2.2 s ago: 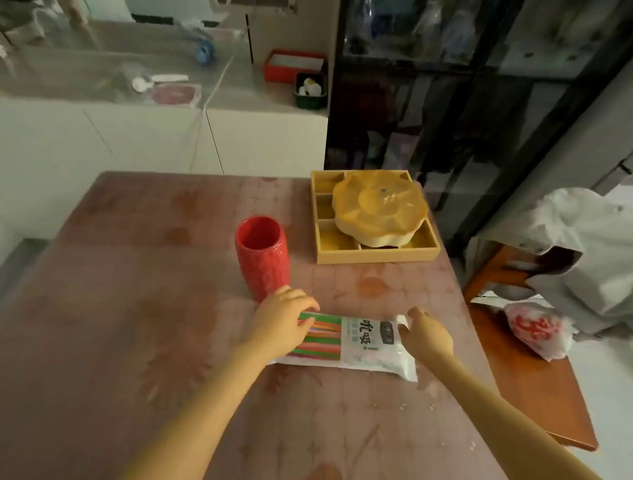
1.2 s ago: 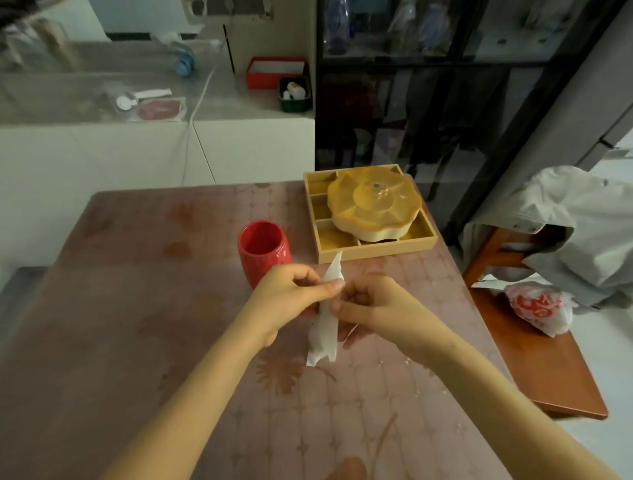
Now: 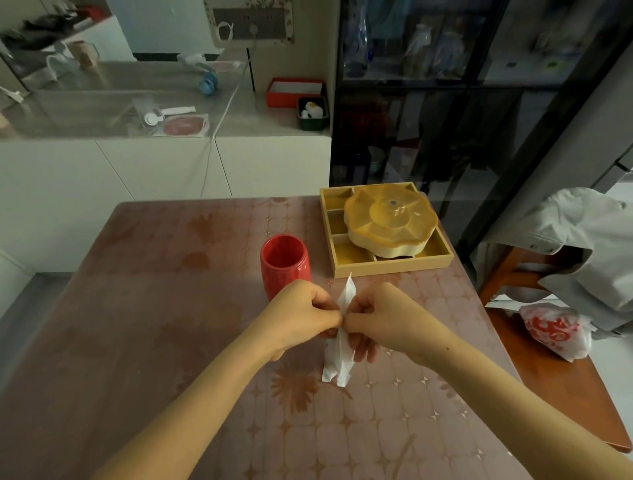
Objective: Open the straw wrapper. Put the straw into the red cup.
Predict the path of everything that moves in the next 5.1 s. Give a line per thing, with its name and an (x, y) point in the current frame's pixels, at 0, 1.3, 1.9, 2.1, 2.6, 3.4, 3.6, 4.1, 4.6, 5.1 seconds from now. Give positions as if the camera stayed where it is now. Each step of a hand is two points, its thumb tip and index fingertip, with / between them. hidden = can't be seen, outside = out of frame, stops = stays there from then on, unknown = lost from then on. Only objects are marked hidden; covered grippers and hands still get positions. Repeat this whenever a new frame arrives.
white plastic straw packet: (342, 338) (402, 333) (236, 302) (212, 280) (239, 275) (252, 253) (242, 248) (217, 183) (200, 278) (201, 310)
red cup: (286, 269) (286, 269) (291, 283) (288, 281) (329, 306) (332, 315) stops
bunch of colorful straws: hidden hidden hidden hidden hidden hidden hidden (271, 211) (258, 260) (307, 248)
left hand: (338, 320)/(345, 326) (430, 352)/(384, 259) (281, 287)/(251, 209) (268, 288)/(240, 210) (289, 292)/(281, 214) (311, 278)/(345, 215) (312, 266)/(342, 203) (317, 255)/(377, 217) (303, 260)/(327, 206) (294, 280)/(288, 219)
right hand: (345, 321)/(347, 336) (416, 281)/(424, 293) (300, 272)/(288, 249) (293, 272)/(287, 263) (347, 328)/(343, 320) (342, 271)/(332, 246) (360, 241)/(351, 231) (360, 242)/(340, 241) (341, 229)/(317, 234) (396, 174)/(369, 180)

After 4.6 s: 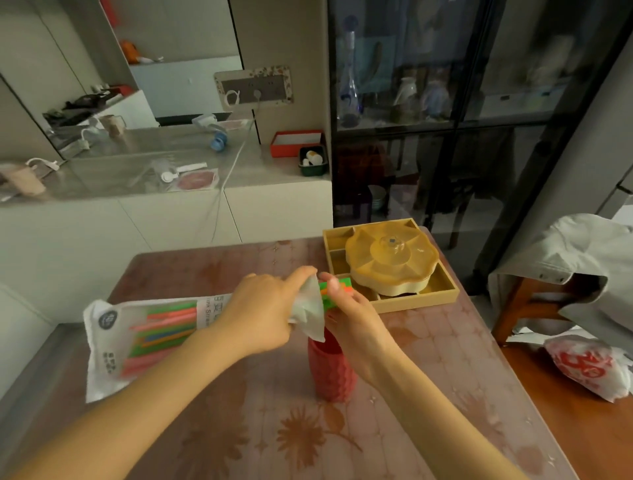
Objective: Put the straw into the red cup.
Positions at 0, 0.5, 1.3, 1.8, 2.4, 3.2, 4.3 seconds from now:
white plastic straw packet: (198, 329) (199, 361) (196, 366) (186, 365) (192, 362) (199, 356) (170, 213)
bunch of colorful straws: (247, 312) (299, 297) (369, 250) (412, 232) (325, 241) (330, 311) (324, 334)
left hand: (298, 305)/(317, 253) (290, 326)/(282, 267) (277, 342)/(263, 286) (262, 336)/(244, 286) (271, 338)/(251, 285) (275, 329)/(257, 275) (272, 248)/(327, 203)
right hand: (328, 276)/(310, 279) (379, 220)/(356, 226) (428, 179)/(423, 199) (451, 148)/(454, 172) (313, 176)/(324, 198) (311, 284)/(314, 290) (329, 236)/(292, 244)

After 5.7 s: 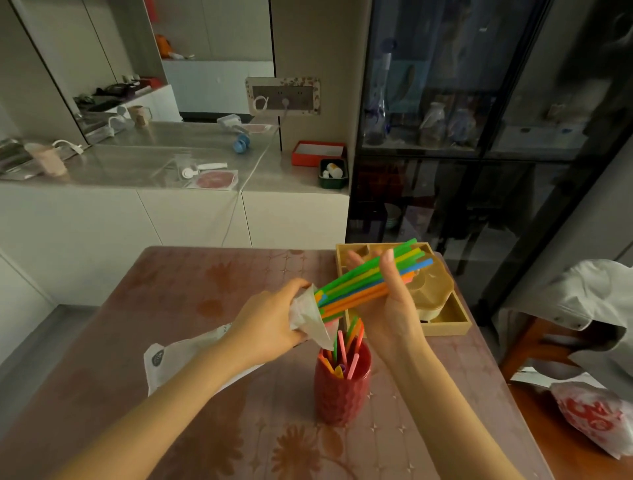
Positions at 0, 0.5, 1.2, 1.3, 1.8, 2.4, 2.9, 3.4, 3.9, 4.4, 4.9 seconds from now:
white plastic straw packet: (229, 344) (224, 366) (208, 369) (211, 366) (217, 363) (221, 357) (227, 368) (226, 353) (213, 343) (189, 230) (184, 193)
bunch of colorful straws: (331, 296) (408, 286) (417, 250) (393, 259) (352, 324) (342, 350) (342, 350) (342, 350) hidden hidden hidden
pink straw: hidden hidden hidden hidden (368, 321) (385, 408) (382, 410) (464, 295) (332, 369) hidden hidden
left hand: (320, 332)/(313, 281) (306, 355)/(301, 294) (283, 347)/(269, 288) (285, 347)/(272, 288) (289, 345)/(277, 285) (294, 335)/(280, 274) (294, 344)/(284, 284) (293, 339)/(287, 278) (289, 348)/(286, 283) (271, 266)/(339, 221) (287, 257)/(329, 238)
right hand: (380, 247)/(365, 247) (440, 235)/(425, 253) (394, 218)/(405, 243) (363, 234)/(375, 255) (325, 314)/(333, 291) (362, 287)/(355, 285) (368, 419)/(390, 409) (429, 298)/(437, 295) (360, 295)/(355, 293) (340, 254)/(306, 250) (326, 262)/(304, 257)

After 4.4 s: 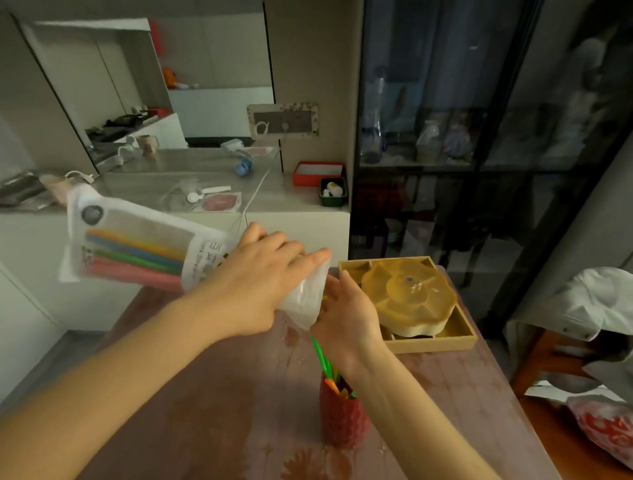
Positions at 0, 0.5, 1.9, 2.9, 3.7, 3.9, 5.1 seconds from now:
white plastic straw packet: (193, 257) (188, 222) (251, 399) (245, 403) (231, 405) (234, 404) (245, 396)
bunch of colorful straws: hidden (218, 261) (304, 321) (367, 257) (359, 334) (358, 338) (348, 322)
left hand: (271, 288)/(334, 243) (286, 279)/(326, 259) (307, 363)/(299, 299) (297, 371)/(281, 306) (280, 365)/(261, 310) (281, 364)/(262, 311) (293, 359)/(274, 305)
right hand: (338, 273)/(305, 271) (325, 281)/(303, 277) (351, 233)/(326, 246) (452, 160)/(429, 192) (411, 251)/(399, 294) (401, 267)/(391, 308) (384, 243)/(376, 275)

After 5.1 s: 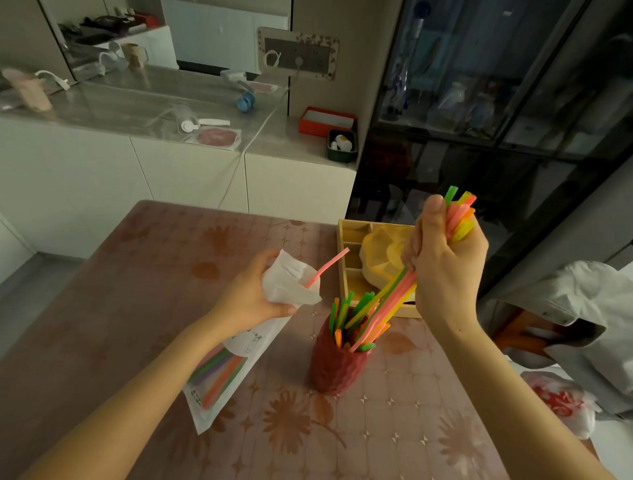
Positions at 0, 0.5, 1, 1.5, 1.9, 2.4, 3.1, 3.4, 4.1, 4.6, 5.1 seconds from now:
white plastic straw packet: (247, 338) (246, 339) (247, 340) (243, 334) (243, 329) (218, 182) (207, 246) (239, 308) (259, 356) (235, 366) (226, 362)
bunch of colorful straws: (408, 275) (360, 268) (358, 328) (358, 328) (358, 328) hidden hidden hidden hidden hidden hidden
bunch of colorful straws: hidden hidden hidden hidden hidden hidden (267, 248) (270, 298) (362, 279) (435, 254) (440, 258)
left hand: (300, 309)/(284, 251) (297, 309)/(282, 252) (298, 311)/(281, 253) (295, 306)/(277, 247) (295, 305)/(279, 241) (305, 227)/(364, 190) (306, 252)/(333, 212) (320, 288)/(329, 241) (324, 325)/(331, 283) (296, 336)/(297, 285) (287, 331)/(283, 279)
right hand: (436, 197)/(417, 232) (353, 200)/(356, 235) (344, 278)/(350, 272) (344, 297)/(332, 272) (358, 277)/(347, 261) (355, 228)/(320, 228) (382, 226)/(346, 223) (338, 237)/(314, 236) (414, 205)/(411, 214) (483, 194)/(463, 223) (442, 198)/(440, 242)

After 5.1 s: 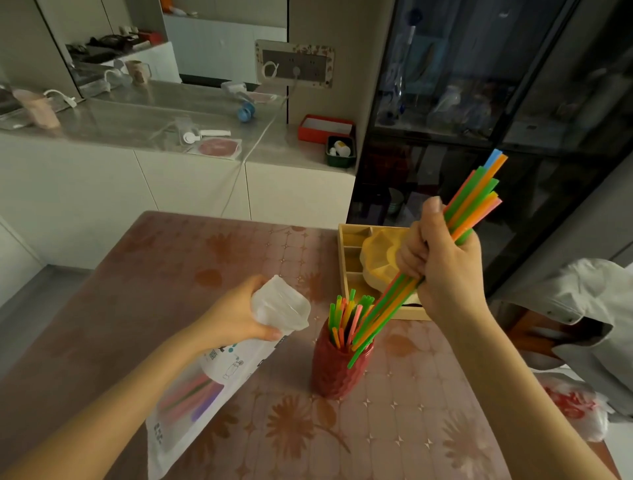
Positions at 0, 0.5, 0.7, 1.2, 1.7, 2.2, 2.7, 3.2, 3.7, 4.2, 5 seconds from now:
white plastic straw packet: (226, 366) (230, 358) (232, 359) (235, 351) (235, 345) (240, 336) (242, 169) (215, 119) (203, 234) (239, 287) (220, 294)
bunch of colorful straws: (427, 257) (387, 254) (364, 285) (357, 310) (349, 323) (342, 333) hidden hidden hidden hidden hidden
small bunch of pink and green straws: (203, 386) (207, 381) (209, 381) (213, 373) (213, 367) (216, 357) (228, 183) (241, 189) (287, 241) (418, 251) (440, 230)
left hand: (285, 334)/(281, 284) (287, 328)/(282, 281) (288, 327)/(281, 280) (293, 323)/(286, 273) (293, 316)/(287, 267) (295, 312)/(290, 261) (310, 238)/(377, 220) (299, 218)/(348, 205) (298, 240)/(318, 202) (306, 300)/(304, 234) (286, 303)/(283, 247)
right hand: (428, 199)/(428, 242) (373, 211)/(375, 252) (344, 248)/(349, 287) (336, 293)/(339, 288) (343, 278)/(341, 273) (337, 308)/(324, 284) (338, 243)/(321, 231) (356, 248)/(324, 237) (387, 229)/(373, 226) (455, 215)/(441, 231) (422, 200)/(400, 209)

